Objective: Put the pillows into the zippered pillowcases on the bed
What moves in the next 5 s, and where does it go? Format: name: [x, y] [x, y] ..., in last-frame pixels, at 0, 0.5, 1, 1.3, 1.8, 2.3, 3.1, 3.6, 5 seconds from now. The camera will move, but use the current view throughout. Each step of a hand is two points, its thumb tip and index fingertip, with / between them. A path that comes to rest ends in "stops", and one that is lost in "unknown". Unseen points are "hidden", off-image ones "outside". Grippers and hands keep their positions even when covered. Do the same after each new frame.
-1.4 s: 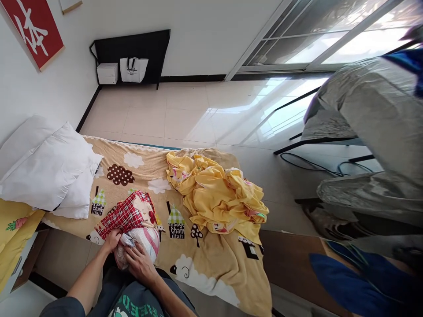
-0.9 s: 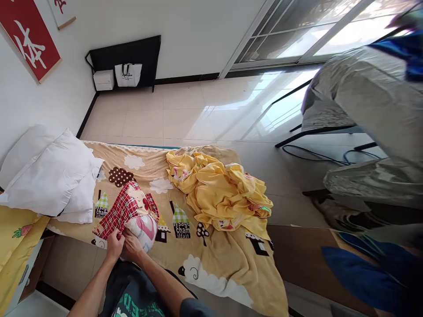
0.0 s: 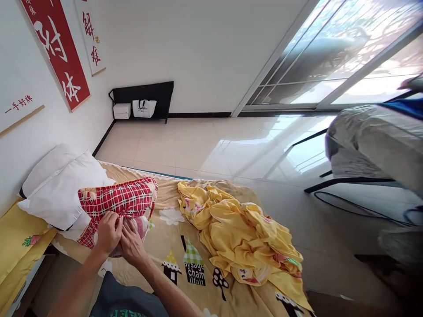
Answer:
red plaid pillowcase: [119, 203] [109, 177] [114, 181] [126, 189] [122, 188] [125, 189] [126, 220] [130, 234] [128, 228]
pink and grey patterned pillow: [129, 232] [140, 215] [109, 239] [124, 238] [127, 237] [128, 231] [131, 262] hidden [123, 270]
left hand: [120, 218]/[120, 226] [121, 211]/[117, 221] [86, 193]/[84, 203] [90, 208]/[96, 215] [88, 217]/[87, 210] [88, 213]/[89, 197] [98, 209]/[102, 204] [108, 227]/[111, 212] [99, 198]/[100, 192]
right hand: [117, 236]/[114, 231] [111, 213]/[108, 208] [144, 210]/[147, 198] [164, 207]/[164, 201] [176, 205]/[167, 193] [172, 207]/[158, 191] [160, 245]/[157, 249] [159, 213]/[155, 208] [154, 229]/[156, 212]

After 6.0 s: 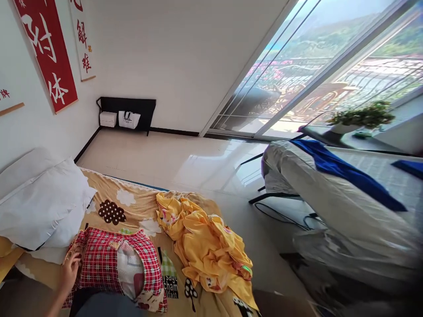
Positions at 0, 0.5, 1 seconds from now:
red plaid pillowcase: [112, 264] [118, 260] [128, 265]
pink and grey patterned pillow: [130, 269] [133, 266] [141, 283]

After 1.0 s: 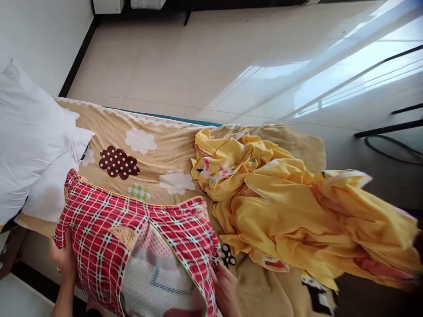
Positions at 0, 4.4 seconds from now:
red plaid pillowcase: [135, 247] [148, 243]
pink and grey patterned pillow: [157, 280] [194, 279]
left hand: [70, 225]/[65, 231] [85, 203]/[83, 198]

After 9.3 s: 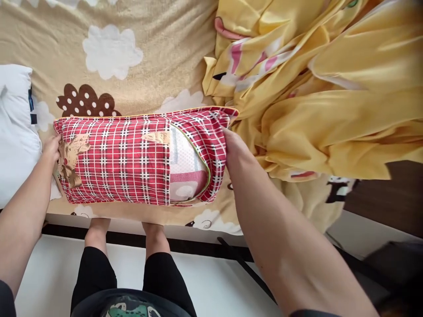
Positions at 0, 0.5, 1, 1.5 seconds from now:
red plaid pillowcase: [140, 158] [136, 159] [131, 160] [131, 160]

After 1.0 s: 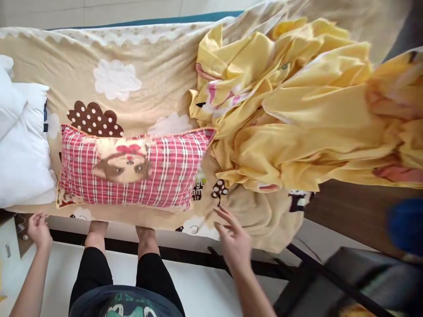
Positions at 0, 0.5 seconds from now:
left hand: [47, 210]/[42, 203] [104, 146]/[99, 135]

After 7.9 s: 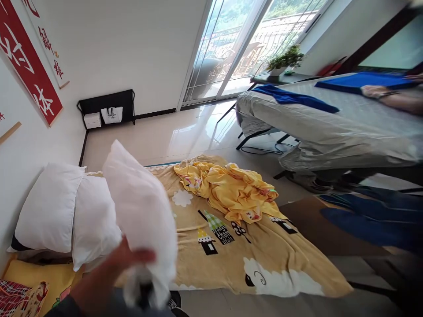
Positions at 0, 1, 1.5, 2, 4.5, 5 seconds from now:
white pillow: [142, 220] [337, 274] [306, 280] [335, 280] outside [339, 203]
yellow pillowcase: hidden hidden outside outside hidden [274, 247]
left hand: [146, 246]/[140, 225] [267, 304]/[249, 287] [244, 277]/[226, 268] unknown

